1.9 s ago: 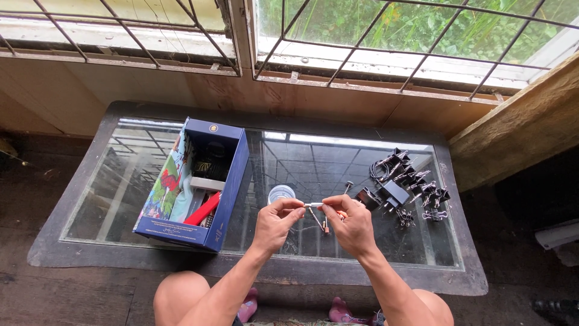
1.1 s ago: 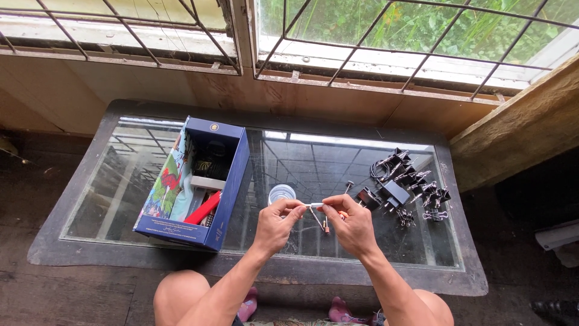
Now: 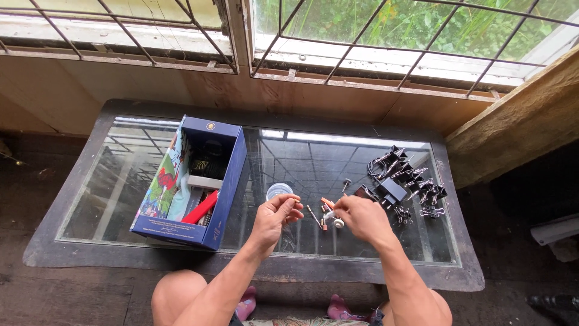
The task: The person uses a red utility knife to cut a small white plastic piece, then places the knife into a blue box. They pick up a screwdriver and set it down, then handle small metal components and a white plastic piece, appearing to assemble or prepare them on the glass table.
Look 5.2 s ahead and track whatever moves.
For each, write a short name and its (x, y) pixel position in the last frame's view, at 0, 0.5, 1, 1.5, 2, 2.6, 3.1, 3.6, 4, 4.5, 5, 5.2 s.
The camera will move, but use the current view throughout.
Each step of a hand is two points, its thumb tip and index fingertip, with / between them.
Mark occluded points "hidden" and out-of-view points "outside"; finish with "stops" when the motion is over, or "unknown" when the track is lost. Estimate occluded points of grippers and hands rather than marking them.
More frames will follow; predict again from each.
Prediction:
small white plastic piece with metal tip: (329, 216) (327, 235) stops
thin metal mandrel rod: hidden hidden hidden (329, 214) (318, 214) (318, 217) (312, 211) (312, 209) (311, 212) stops
tiny brass fitting: (299, 201) (302, 201) (303, 205) (303, 205) (308, 209) (309, 214) (307, 210) (306, 208) (306, 212) hidden hidden hidden
left hand: (292, 199)/(299, 198) (295, 202)/(301, 199) (300, 207)/(297, 203) (302, 207)/(298, 202) (306, 210)/(308, 205) (308, 213)/(310, 208) (306, 210)/(306, 206) (305, 211)/(307, 204) (308, 212)/(308, 208) stops
right hand: (338, 212)/(337, 212) (334, 228)/(331, 228) (343, 212)/(342, 208) (335, 216)/(335, 213) (327, 217)/(321, 216) (326, 218)/(322, 217) (319, 211)/(315, 203) (317, 214)/(313, 205) (317, 215)/(314, 206) (317, 214)/(313, 208) stops

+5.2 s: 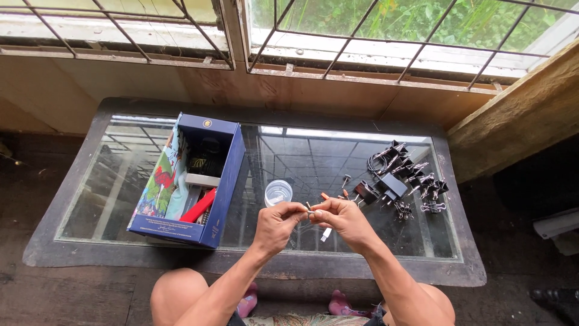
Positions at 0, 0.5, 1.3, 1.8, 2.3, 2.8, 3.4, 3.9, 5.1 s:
left hand: (308, 212)/(308, 208) (308, 204)/(307, 198) (301, 205)/(303, 198) (300, 204)/(303, 202) (301, 204)/(303, 206) (297, 200)/(302, 206) (301, 206)/(302, 202) (307, 210)/(308, 207) (301, 207)/(302, 205)
right hand: (313, 213)/(310, 209) (319, 202)/(315, 189) (313, 210)/(314, 193) (313, 208)/(312, 193) (311, 213)/(310, 195) (311, 212)/(310, 196) (314, 208)/(313, 189) (312, 208)/(309, 197) (312, 208)/(311, 203)

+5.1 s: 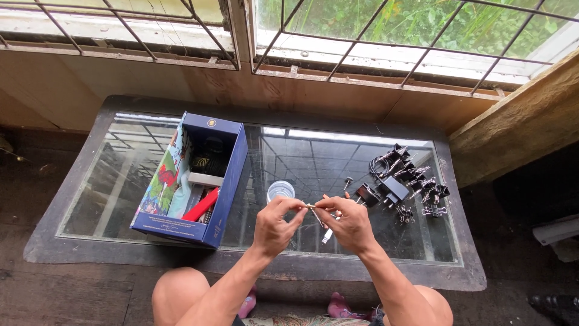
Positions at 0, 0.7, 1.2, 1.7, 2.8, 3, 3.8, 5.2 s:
tiny brass fitting: hidden hidden hidden hidden (328, 203) (330, 205) (330, 207) (356, 208)
left hand: (304, 209)/(305, 206) (310, 214)/(311, 203) (313, 217)/(312, 207) (313, 210)/(311, 207) (298, 205)/(295, 193) (298, 205)/(295, 193) (297, 206)/(294, 193) (301, 210)/(297, 197)
right hand: (315, 210)/(314, 205) (315, 210)/(314, 203) (317, 212)/(313, 209) (317, 213)/(314, 210) (326, 206)/(327, 201) (330, 207)/(332, 205) (332, 210)/(333, 208) (362, 210)/(355, 210)

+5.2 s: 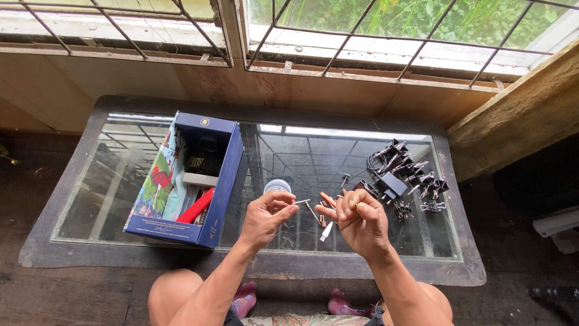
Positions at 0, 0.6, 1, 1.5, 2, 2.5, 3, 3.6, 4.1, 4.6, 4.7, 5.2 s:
tiny brass fitting: (354, 206) (351, 206) (349, 203) (342, 190) hidden hidden hidden hidden hidden hidden hidden hidden
left hand: (298, 208)/(294, 195) (297, 208)/(293, 196) (298, 209)/(294, 195) (300, 207)/(295, 195) (300, 209)/(297, 196) (303, 213)/(300, 197) (306, 216)/(301, 205) (306, 216)/(303, 204) (306, 214)/(304, 203) (307, 214)/(306, 196) (304, 209)/(302, 195) (301, 208)/(301, 204)
right hand: (360, 207)/(352, 207) (358, 210)/(351, 208) (353, 207)/(348, 205) (345, 194)/(344, 190) (339, 197)/(338, 193) (310, 206)/(305, 200) (311, 211)/(310, 207) (313, 211)/(312, 205) (313, 212)/(313, 206) (319, 208)/(316, 204) stops

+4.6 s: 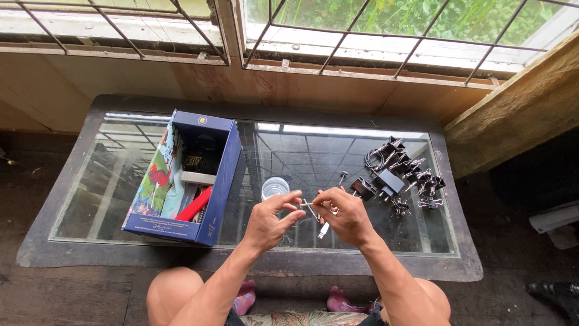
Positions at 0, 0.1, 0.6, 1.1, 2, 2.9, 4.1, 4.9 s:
thin metal mandrel rod: (305, 205) (307, 202) (303, 204) (304, 207) (303, 207) (305, 207) (303, 207) (283, 184)
left hand: (304, 213)/(303, 194) (301, 207)/(299, 193) (298, 206)/(298, 203) (299, 209)/(299, 206) (299, 208)/(300, 204) (299, 206)/(301, 207) (301, 210)/(304, 200) (278, 192)/(277, 181)
right hand: (316, 206)/(313, 203) (316, 204)/(315, 201) (313, 206)/(312, 203) (311, 203)/(315, 218) (309, 204)/(307, 212) (311, 202)/(311, 214) (307, 206)/(304, 205) (317, 195)/(317, 185)

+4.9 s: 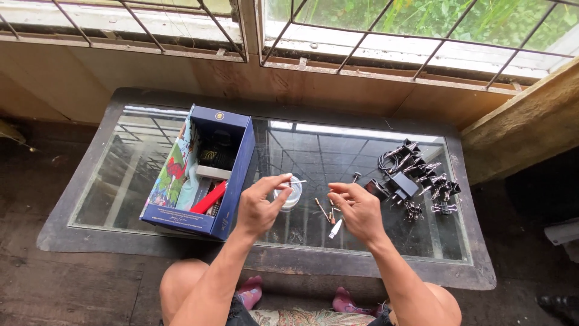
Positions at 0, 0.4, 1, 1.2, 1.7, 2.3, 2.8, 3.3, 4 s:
small white plastic piece with metal tip: (336, 229) (336, 229) (336, 229) (336, 229) (336, 229) (333, 232) (334, 210) (322, 202) (330, 198)
thin metal mandrel rod: (297, 182) (284, 190) hidden hidden hidden hidden (300, 193) (314, 200) (312, 203)
left hand: (291, 190)/(292, 178) (288, 194)/(288, 190) (290, 192)/(287, 192) (289, 190)/(288, 191) (291, 186)/(289, 188) (290, 185)/(286, 185) (302, 192)/(298, 194) (310, 201)/(314, 199) (307, 204)/(311, 204)
right hand: (330, 195)/(330, 185) (330, 195)/(330, 187) (334, 193)/(333, 186) (342, 190)/(340, 184) (342, 215)/(340, 214) (336, 233)/(331, 233) (332, 217)/(332, 210) (324, 201)/(321, 203) (331, 201)/(332, 197)

